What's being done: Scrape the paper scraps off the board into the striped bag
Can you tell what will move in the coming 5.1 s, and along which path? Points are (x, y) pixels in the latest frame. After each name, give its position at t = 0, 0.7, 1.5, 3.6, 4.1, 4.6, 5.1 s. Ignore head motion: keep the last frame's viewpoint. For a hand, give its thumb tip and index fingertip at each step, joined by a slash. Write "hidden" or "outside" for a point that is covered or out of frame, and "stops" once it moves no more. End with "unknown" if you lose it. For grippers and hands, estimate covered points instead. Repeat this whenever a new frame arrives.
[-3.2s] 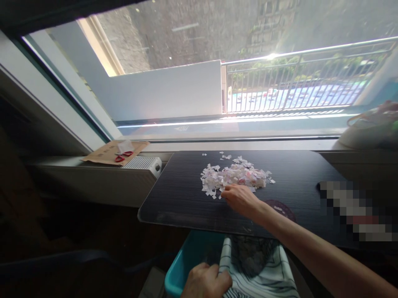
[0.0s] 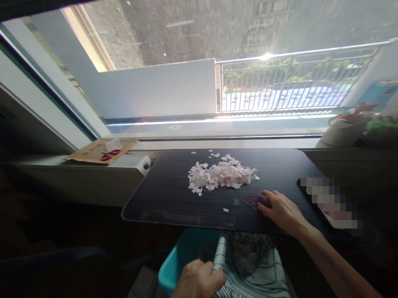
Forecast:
translucent pink plastic scraper: (254, 202) (251, 206) (233, 222) (243, 193) (247, 202) (243, 204) (241, 207)
striped bag: (250, 267) (242, 268) (233, 268) hidden (244, 264) stops
teal plastic bin: (187, 255) (180, 258) (172, 257) hidden (181, 255) stops
small white paper scrap: (226, 209) (226, 209) (220, 224) hidden hidden hidden hidden
small white paper scrap: hidden hidden hidden (234, 198) (235, 205) (226, 209) (226, 209)
left hand: (219, 297)/(218, 289) outside/(210, 292) outside/(205, 286) unknown
right hand: (261, 205)/(260, 196) (260, 210)/(258, 206) (246, 219)/(240, 223) (253, 197)/(247, 197) (256, 205)/(252, 205) (253, 207)/(248, 208) (249, 208)/(245, 209)

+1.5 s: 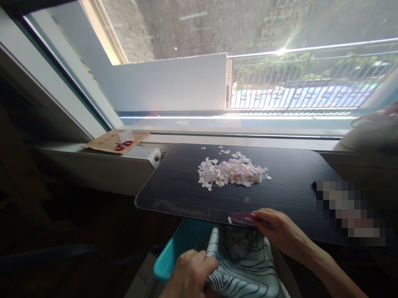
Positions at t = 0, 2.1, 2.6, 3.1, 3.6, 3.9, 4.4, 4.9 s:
translucent pink plastic scraper: (244, 219) (254, 191) (258, 200) (255, 202) (253, 205) (255, 206) (258, 203) (262, 213)
striped bag: (241, 263) hidden (252, 260) (253, 261) (254, 262) (255, 263) (259, 265) (262, 266)
teal plastic bin: (182, 247) hidden (190, 246) (191, 246) (192, 246) (193, 247) (196, 247) (199, 247)
small white paper scrap: hidden (244, 195) (245, 202) (236, 206) (236, 206) (243, 205) (235, 210) (235, 210)
small white paper scrap: hidden hidden hidden (243, 203) (247, 201) (247, 200) (247, 204) (250, 214)
right hand: (256, 217)/(250, 220) (264, 196)/(258, 195) (267, 204)/(263, 204) (264, 205)/(259, 206) (261, 206)/(256, 207) (264, 207)/(259, 210) (267, 207)/(262, 208) (274, 214)/(269, 218)

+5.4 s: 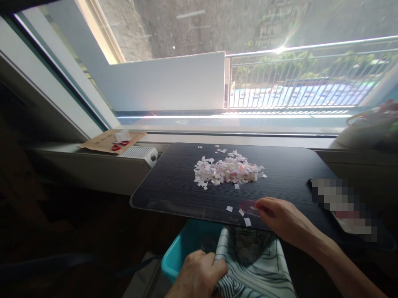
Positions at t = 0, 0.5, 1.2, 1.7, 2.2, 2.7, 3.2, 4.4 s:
translucent pink plastic scraper: (249, 208) (256, 218) (256, 222) (255, 219) (245, 205) (253, 205) (241, 210) (247, 195)
striped bag: (251, 263) (252, 264) (249, 263) (250, 263) (248, 262) (251, 262) (264, 263) (252, 260)
teal plastic bin: (189, 246) (190, 245) (186, 246) (186, 246) (186, 246) (189, 245) (200, 245) (191, 243)
small white paper scrap: (229, 209) (229, 209) (229, 209) (229, 209) (229, 209) (241, 205) (241, 204) (242, 210)
small white paper scrap: (241, 212) (246, 222) (244, 224) (245, 232) hidden hidden hidden hidden
small white paper scrap: (236, 186) (236, 186) (236, 186) (236, 186) (236, 186) (236, 186) (236, 186) (235, 194)
left hand: (221, 295)/(219, 279) (221, 294)/(221, 281) outside/(220, 281) (220, 297)/(219, 281) (217, 295)/(217, 280) outside/(220, 283) outside/(230, 283) (222, 293)/(221, 278)
right hand: (261, 210)/(256, 215) (269, 221)/(264, 225) (268, 225)/(266, 233) (264, 219)/(266, 227) (254, 205)/(252, 210) (262, 205)/(260, 211) (254, 208)/(252, 214) (255, 194)/(252, 197)

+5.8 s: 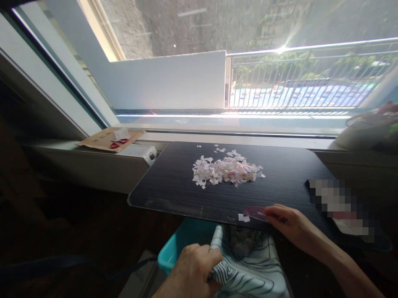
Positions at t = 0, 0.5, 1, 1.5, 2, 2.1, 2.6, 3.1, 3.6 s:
translucent pink plastic scraper: (256, 214) (249, 214) (243, 190) (240, 193) (235, 192) (241, 188) (233, 188) (235, 207) (228, 213)
striped bag: (245, 261) (244, 259) (242, 258) (246, 259) (255, 258) (260, 259) (268, 259) (269, 259) (269, 263)
teal plastic bin: (185, 241) (184, 240) (183, 241) (186, 242) (193, 241) (197, 241) (205, 240) stops
left hand: (215, 286)/(216, 274) (214, 283)/(216, 272) (213, 283)/(215, 273) (216, 290)/(217, 275) (224, 293)/(223, 275) (228, 295)/(226, 275) (237, 288)/(235, 275) (240, 290)/(238, 275) (240, 292)/(238, 275)
right hand: (267, 215)/(261, 218) (260, 214)/(256, 217) (253, 191)/(249, 193) (249, 194)/(244, 196) (243, 193)/(240, 196) (248, 192)/(244, 193) (242, 192)/(238, 192) (243, 209)/(240, 214) (239, 210)/(235, 215)

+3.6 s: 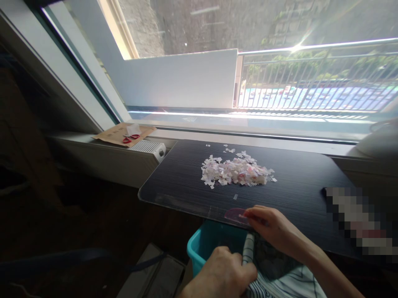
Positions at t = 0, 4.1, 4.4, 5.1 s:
translucent pink plastic scraper: (237, 216) (261, 213) (263, 218) (251, 201)
striped bag: (280, 272) (250, 252) (253, 255) (251, 255)
teal plastic bin: (214, 242) (191, 243) stops
left hand: outside/(245, 280) (230, 283)/(223, 272) (232, 281)/(225, 274) (229, 282)/(223, 276)
right hand: (249, 214)/(244, 218) (272, 215)/(265, 208) (276, 220)/(269, 213) (261, 203)/(254, 196)

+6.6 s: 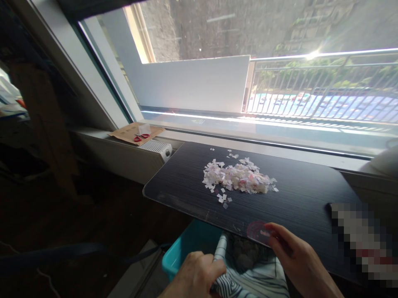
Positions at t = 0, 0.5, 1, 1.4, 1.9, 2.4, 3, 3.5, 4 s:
translucent pink plastic scraper: (259, 232) (236, 204) (232, 208) (230, 213) (227, 209) (235, 199) (236, 192) (258, 208) (253, 202)
striped bag: (250, 268) (259, 270) (259, 270) (259, 271) (259, 271) (258, 267) (244, 262) (241, 265) hidden
teal plastic bin: (190, 246) (200, 244) (201, 244) (201, 244) (201, 243) (199, 243) (187, 244) (186, 242) hidden
left hand: outside/(219, 285) (229, 289)/(228, 285) (229, 287)/(228, 284) (229, 289)/(229, 283) (229, 291)/(230, 284) (227, 286)/(226, 283) (221, 290)/(211, 278) (211, 282)/(209, 278) unknown
right hand: (271, 238)/(264, 229) (247, 210)/(240, 203) (242, 210)/(237, 203) (241, 216)/(234, 210) (239, 214)/(232, 209) (244, 203)/(239, 196) (244, 195)/(239, 190) (269, 212)/(264, 206) (263, 207)/(257, 200)

